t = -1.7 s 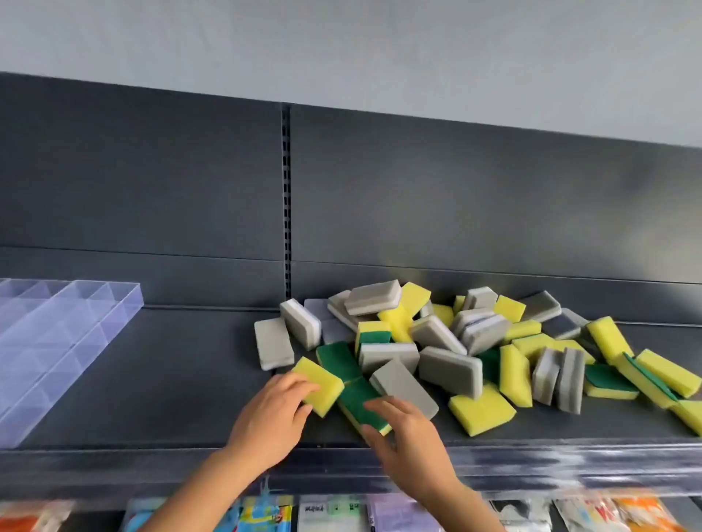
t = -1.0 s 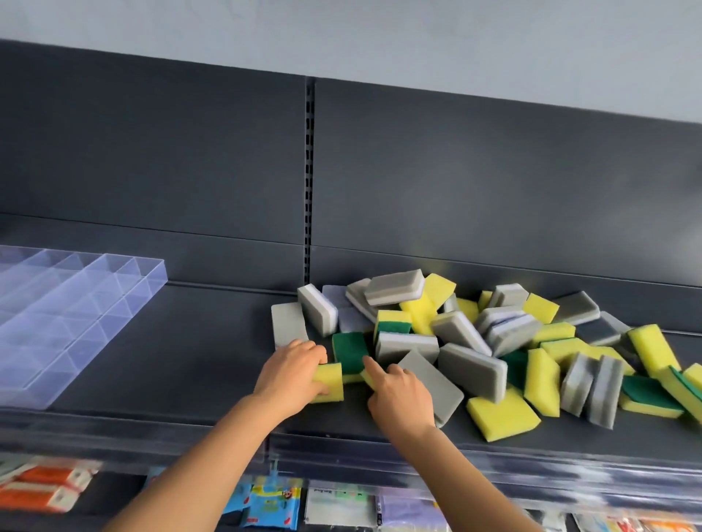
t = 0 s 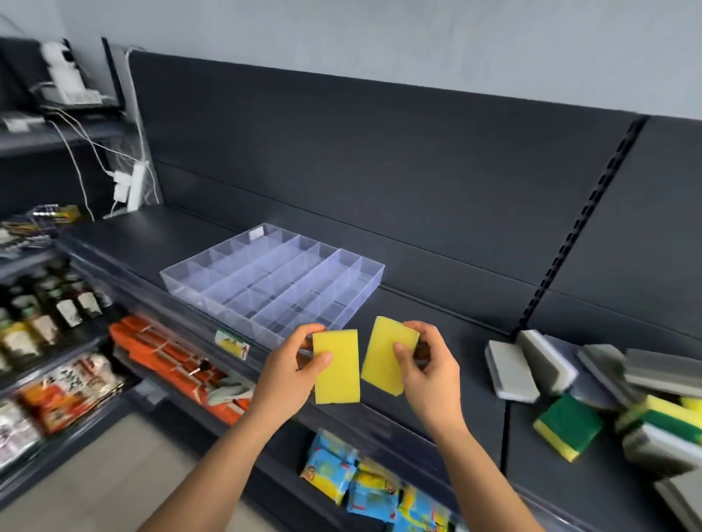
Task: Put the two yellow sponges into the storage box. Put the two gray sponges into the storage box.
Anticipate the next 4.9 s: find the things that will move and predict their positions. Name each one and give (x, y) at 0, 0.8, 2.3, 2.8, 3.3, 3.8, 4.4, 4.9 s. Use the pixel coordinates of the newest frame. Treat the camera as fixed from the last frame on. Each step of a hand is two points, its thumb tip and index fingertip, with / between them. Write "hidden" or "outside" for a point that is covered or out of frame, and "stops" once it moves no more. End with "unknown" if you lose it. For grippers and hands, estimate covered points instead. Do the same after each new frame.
yellow sponge with green pad: (336, 366) (234, 259) (262, 220) (266, 229) stops
yellow sponge with green pad: (389, 355) (272, 253) (286, 239) stops
left hand: (329, 351)/(325, 327) (230, 248)/(229, 231) (256, 216)/(260, 207) (260, 223)/(263, 217) (254, 229)/(257, 219) (285, 273)/(297, 259) (388, 373)/(405, 366) (500, 375)/(539, 372)
right hand: (398, 344)/(400, 330) (273, 243)/(275, 231) (287, 231)/(288, 228) (287, 234)/(287, 229) (287, 238)/(294, 226) (335, 308)/(345, 296) (460, 421)/(478, 410) (600, 471)/(633, 461)

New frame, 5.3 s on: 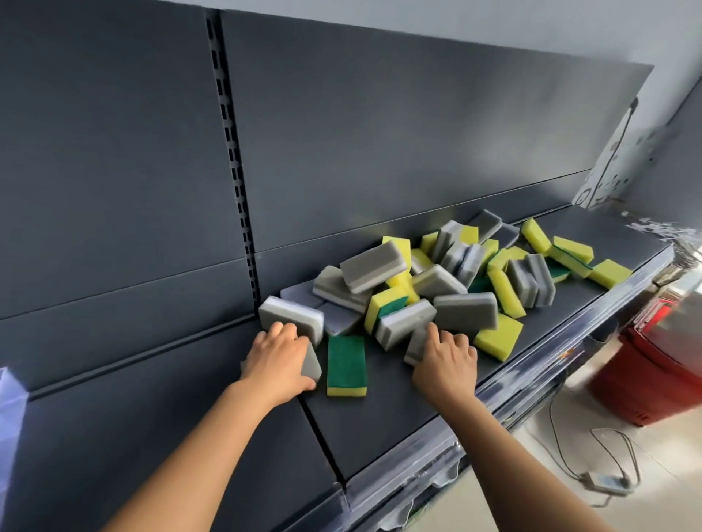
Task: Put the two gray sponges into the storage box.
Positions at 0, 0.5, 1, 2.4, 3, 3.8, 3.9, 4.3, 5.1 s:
gray sponge: (301, 360) (283, 387) (191, 476) outside outside outside outside outside outside
gray sponge: (423, 347) (404, 362) (301, 417) outside outside outside outside outside outside
left hand: (318, 377)/(306, 345) (296, 354)/(281, 330) (176, 453)/(165, 427) outside outside outside outside outside outside
right hand: (420, 356)/(433, 321) (389, 363)/(406, 318) (285, 398)/(287, 357) outside outside outside outside outside outside

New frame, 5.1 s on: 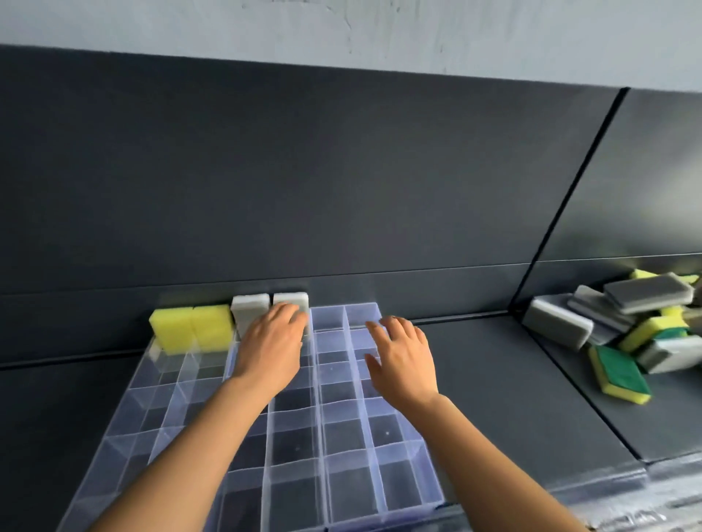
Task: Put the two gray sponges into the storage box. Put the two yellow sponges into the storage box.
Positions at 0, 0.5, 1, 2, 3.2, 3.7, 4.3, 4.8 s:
yellow sponge with green pad: (620, 374) (620, 374) (620, 374) (641, 359) (546, 522) outside (174, 461) (144, 379)
yellow sponge with green pad: (655, 332) (655, 332) (655, 332) (654, 331) (568, 451) (395, 531) (229, 395) (208, 332)
left hand: (288, 358)/(298, 334) (476, 414)/(481, 386) (633, 406)/(638, 388) (662, 354)/(633, 346) (534, 516)/(525, 504) outside (141, 448)/(132, 435) (121, 363)/(116, 348)
right hand: (368, 369)/(372, 335) (570, 453)/(575, 417) (699, 433)/(693, 399) (661, 330)/(663, 315) (580, 431)/(578, 419) (401, 505)/(396, 497) (235, 376)/(226, 358) (221, 320)/(210, 308)

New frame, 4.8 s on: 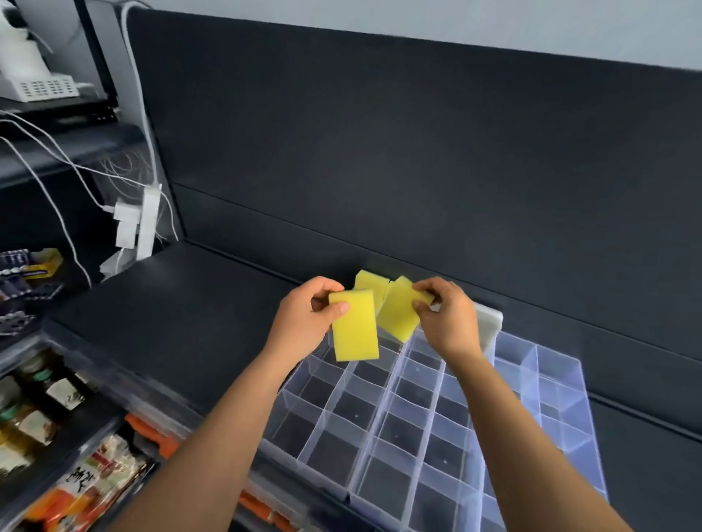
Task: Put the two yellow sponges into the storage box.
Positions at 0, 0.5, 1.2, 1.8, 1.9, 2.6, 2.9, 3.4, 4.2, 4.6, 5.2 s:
yellow sponge with green pad: (354, 325) (350, 291) (368, 284) (370, 291) (367, 297) stops
left hand: (344, 304)/(345, 291) (343, 275)/(346, 262) (361, 275)/(369, 263) (357, 278)/(366, 274) (355, 288)/(362, 282) (347, 316)/(369, 293) (387, 369)/(412, 341) outside outside outside outside
right hand: (418, 303)/(413, 289) (419, 292)/(410, 280) (411, 318)/(404, 318) (406, 318)/(399, 314) (404, 319)/(398, 313) (404, 343)/(414, 318) (469, 404)/(489, 379) outside outside outside outside

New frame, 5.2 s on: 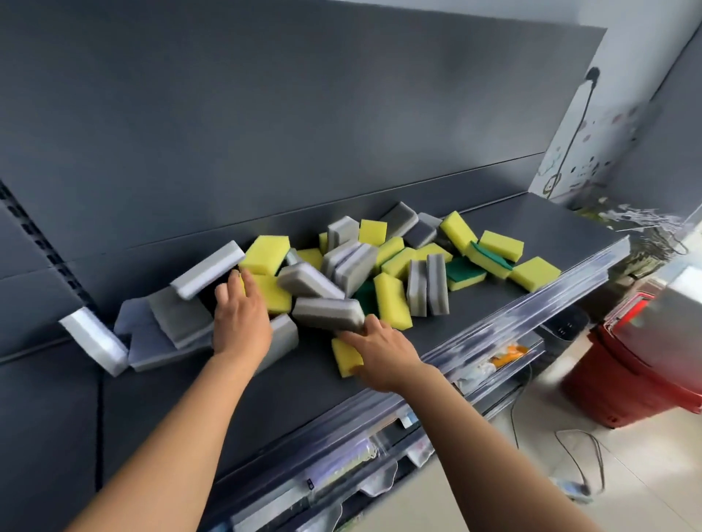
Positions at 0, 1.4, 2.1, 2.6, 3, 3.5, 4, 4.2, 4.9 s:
yellow sponge with green pad: (269, 294) (175, 337) outside hidden hidden hidden hidden hidden outside
yellow sponge with green pad: (350, 354) (272, 330) outside outside hidden outside outside outside outside
left hand: (255, 307)/(238, 269) (140, 339)/(135, 298) outside unknown
right hand: (351, 365)/(336, 325) (269, 313)/(267, 291) outside outside outside outside outside outside outside

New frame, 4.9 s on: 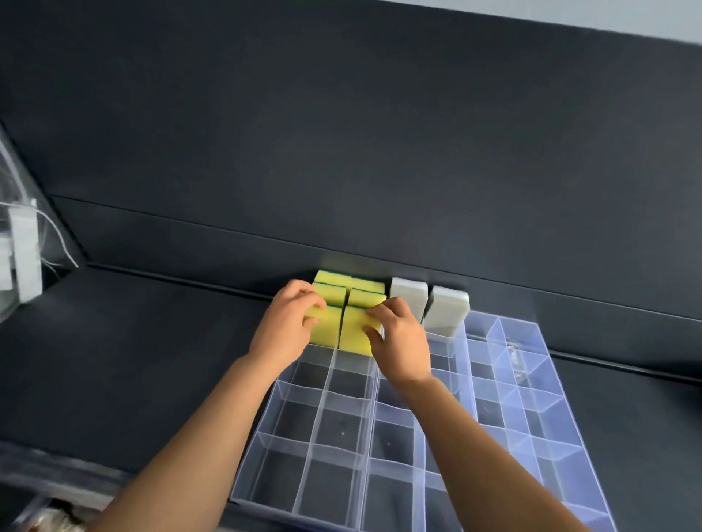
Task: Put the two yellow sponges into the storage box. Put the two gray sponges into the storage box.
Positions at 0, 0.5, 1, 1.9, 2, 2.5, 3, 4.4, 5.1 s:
gray sponge: outside outside outside outside outside outside outside (571, 466) (423, 344)
gray sponge: outside outside outside outside outside outside outside (637, 460) (480, 341)
left hand: (310, 320)/(321, 310) (318, 327)/(322, 308) (412, 388)/(419, 352) outside outside outside outside (605, 470)/(609, 452) (432, 340)/(429, 322)
right hand: (366, 328)/(368, 314) (372, 337)/(377, 306) (505, 427)/(522, 387) outside outside outside outside (675, 462)/(680, 431) (500, 336)/(506, 316)

